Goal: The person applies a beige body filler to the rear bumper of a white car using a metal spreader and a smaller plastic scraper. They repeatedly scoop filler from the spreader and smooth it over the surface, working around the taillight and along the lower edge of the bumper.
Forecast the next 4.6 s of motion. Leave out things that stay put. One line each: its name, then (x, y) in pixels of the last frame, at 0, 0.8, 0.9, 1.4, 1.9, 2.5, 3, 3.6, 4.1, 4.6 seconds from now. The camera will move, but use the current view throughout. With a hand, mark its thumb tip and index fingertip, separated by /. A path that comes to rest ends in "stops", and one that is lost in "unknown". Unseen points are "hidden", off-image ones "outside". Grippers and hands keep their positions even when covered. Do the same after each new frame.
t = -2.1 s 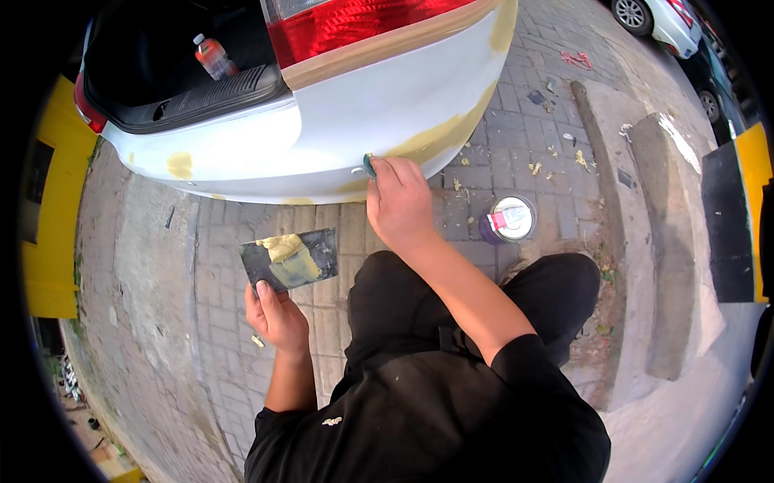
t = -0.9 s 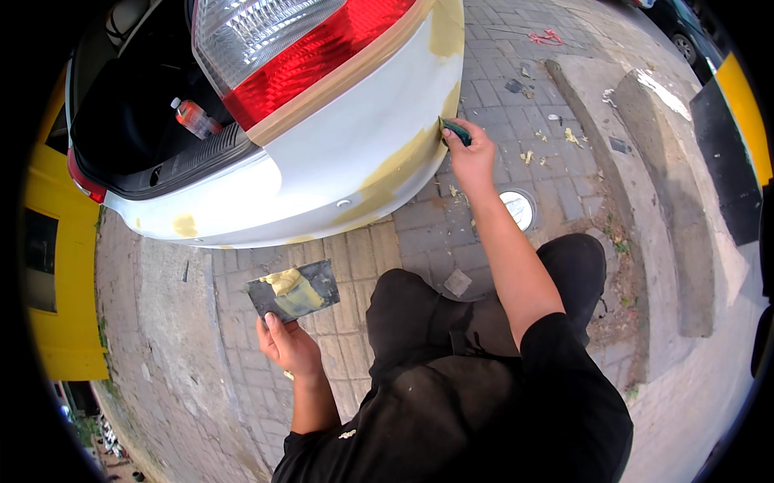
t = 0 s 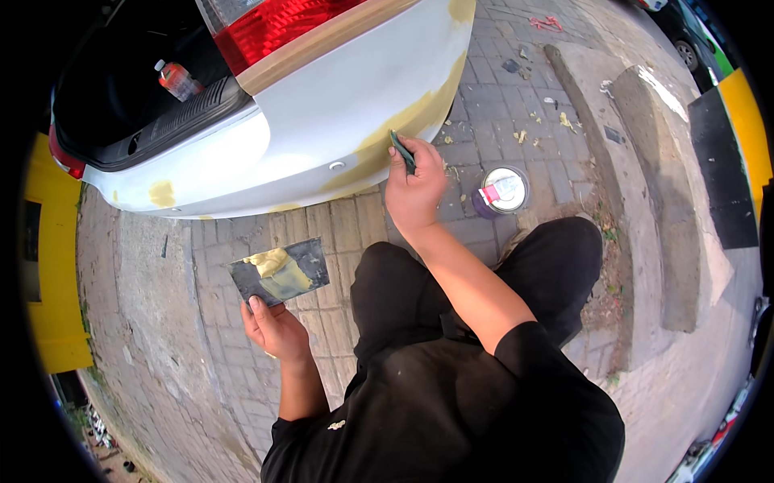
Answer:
rectangular metal spreader plate: (279, 273) (392, 276) (415, 280) (440, 285) (435, 290) (437, 293) (438, 311) (453, 327) (488, 350) (479, 324)
teal plastic scraper: (402, 151) (418, 206) (428, 217) (458, 245) (466, 253) (476, 245) (498, 254) (496, 263) (491, 261) (504, 253)
left hand: (249, 303)/(255, 286) (337, 284)/(358, 262) (361, 283)/(384, 261) (389, 278)/(406, 265) (386, 286)/(404, 267) (391, 275)/(416, 262) (411, 281)/(430, 272) (427, 297)/(445, 291) (465, 309)/(478, 308) (445, 291)/(467, 283)
right hand: (396, 149)/(401, 140) (428, 214)/(424, 192) (433, 234)/(431, 207) (440, 282)/(449, 229) (444, 274)/(446, 243) (471, 258)/(473, 241) (493, 260)/(513, 248) (496, 263)/(516, 255) (504, 253)/(520, 250) (506, 257)/(521, 242)

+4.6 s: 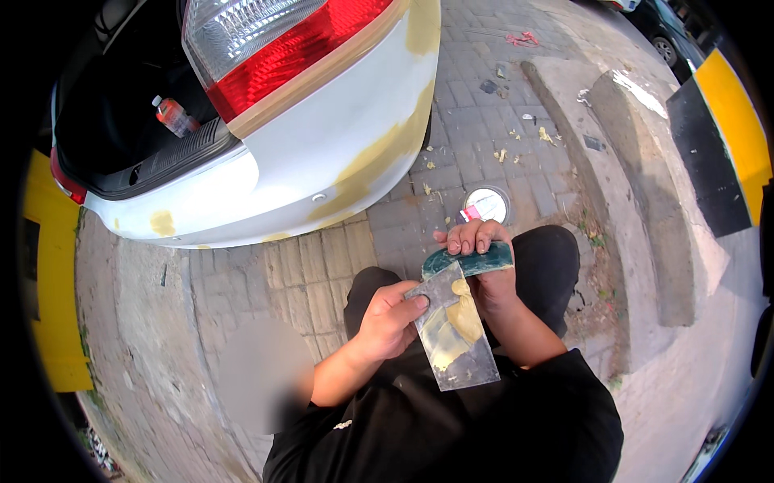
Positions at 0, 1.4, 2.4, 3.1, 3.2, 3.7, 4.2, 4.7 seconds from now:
rectangular metal spreader plate: (452, 328) (480, 121) hidden hidden hidden hidden hidden hidden
teal plastic scraper: (468, 260) (563, 86) hidden (428, 108) (420, 109) (405, 108) (419, 90) (407, 96)
left hand: (417, 300)/(439, 291) (433, 95)/(439, 95) unknown
right hand: (469, 263)/(484, 249) (562, 86)/(557, 74) unknown

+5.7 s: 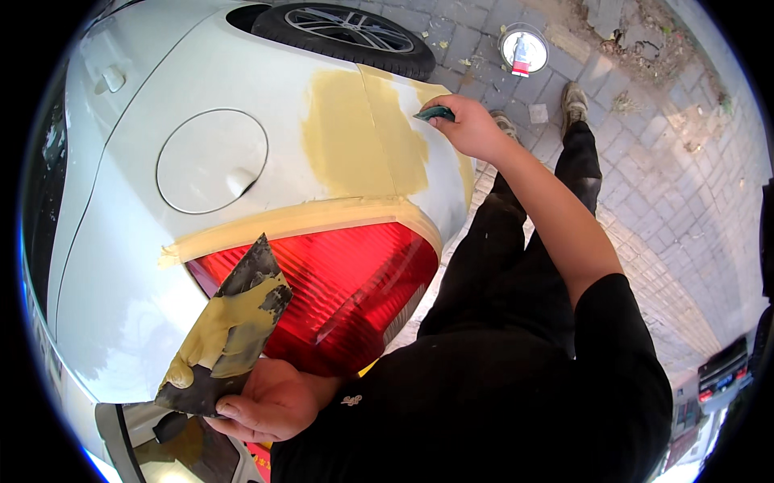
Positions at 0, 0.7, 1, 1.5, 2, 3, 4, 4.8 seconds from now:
rectangular metal spreader plate: (229, 331) (223, 333) (220, 319) (248, 342) (546, 461) outside (420, 461) (408, 450)
teal plastic scraper: (434, 114) (426, 131) (474, 175) (596, 258) (585, 449) outside (432, 480) (412, 470)
left hand: (218, 404)/(191, 401) (212, 408)/(185, 408) (216, 392)/(187, 380) (203, 378)/(203, 342) (502, 468)/(534, 451) outside (426, 460)/(416, 460) (415, 452)/(407, 449)
right hand: (432, 124)/(426, 116) (424, 138)/(417, 133) (471, 183)/(465, 173) (602, 266)/(601, 243) (563, 451)/(580, 448) outside (430, 480)/(425, 479) (416, 468)/(407, 471)

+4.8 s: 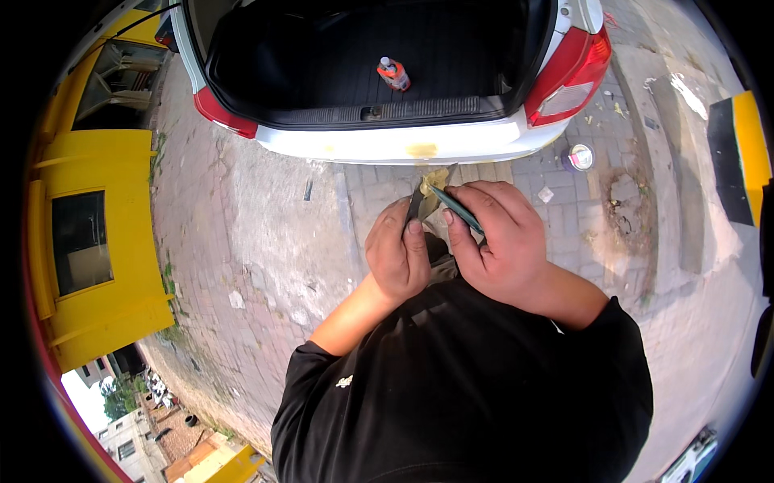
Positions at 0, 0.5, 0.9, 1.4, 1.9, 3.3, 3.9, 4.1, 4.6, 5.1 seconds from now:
rectangular metal spreader plate: (428, 193) (343, 166) (356, 176) (386, 149) (387, 132) (352, 157) (354, 156) (356, 157) stops
teal plastic scraper: (455, 208) (343, 183) (362, 203) (479, 209) (452, 199) (428, 156) (427, 151) (416, 150) (418, 150) (402, 151)
left hand: (413, 221)/(412, 200) (326, 185)/(328, 164) (331, 183)/(346, 165) (353, 138)/(371, 137) (368, 110)/(375, 117) (344, 135)/(352, 141) (345, 135)/(355, 139) (346, 135)/(356, 140) (350, 134)/(359, 140) (353, 132)/(363, 138)
right hand: (456, 217)/(456, 193) (350, 194)/(346, 172) (359, 208)/(361, 189) (483, 222)/(486, 210) (452, 205)/(456, 198) (424, 165)/(430, 155) (424, 161)/(432, 150) (416, 160)/(422, 150) (418, 160)/(423, 150) (403, 161)/(407, 152)

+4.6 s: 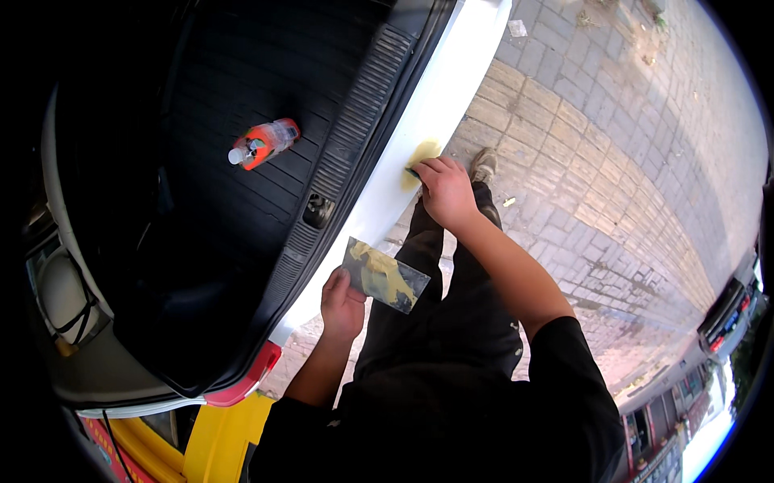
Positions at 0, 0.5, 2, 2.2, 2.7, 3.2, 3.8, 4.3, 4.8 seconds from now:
teal plastic scraper: (412, 171) (400, 193) (444, 145) (418, 173) (452, 166) (431, 165) (436, 159) (437, 150) (414, 184)
left hand: (341, 272)/(356, 260) (341, 270)/(356, 256) (346, 270)/(360, 258) (348, 272)/(359, 258) (343, 269)/(355, 254) (339, 270)/(353, 255) (341, 268)/(355, 254) (348, 266)/(364, 252) (354, 266)/(371, 251)
right hand: (429, 179)/(417, 164) (415, 200)/(404, 188) (444, 153)/(443, 144) (424, 178)/(421, 169) (448, 169)/(450, 161) (432, 170)/(432, 160) (439, 166)/(439, 154) (443, 157)/(440, 146) (424, 193)/(418, 182)

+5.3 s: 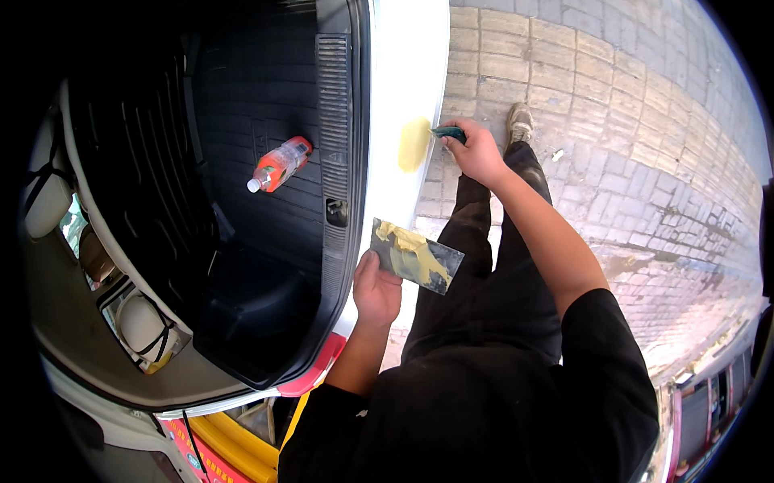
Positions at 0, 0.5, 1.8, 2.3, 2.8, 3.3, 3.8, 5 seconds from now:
rectangular metal spreader plate: (416, 256) (420, 254) (414, 253) (422, 254) (432, 259) (424, 264) (419, 263) (514, 474)
teal plastic scraper: (449, 133) (422, 148) (428, 136) (420, 175) (424, 116) (418, 154) (410, 145) (540, 443)
left hand: (373, 254)/(388, 236) (375, 251)/(392, 235) (373, 253)/(386, 233) (379, 253)/(393, 236) (387, 256)/(404, 240) (378, 261)/(394, 247) (377, 263)/(392, 247) (454, 479)/(489, 470)
right hand: (443, 141)/(442, 132) (431, 155)/(423, 146) (438, 144)/(430, 133) (435, 179)/(422, 170) (431, 124)/(426, 116) (426, 157)/(421, 149) (423, 155)/(416, 146) (500, 442)/(505, 447)

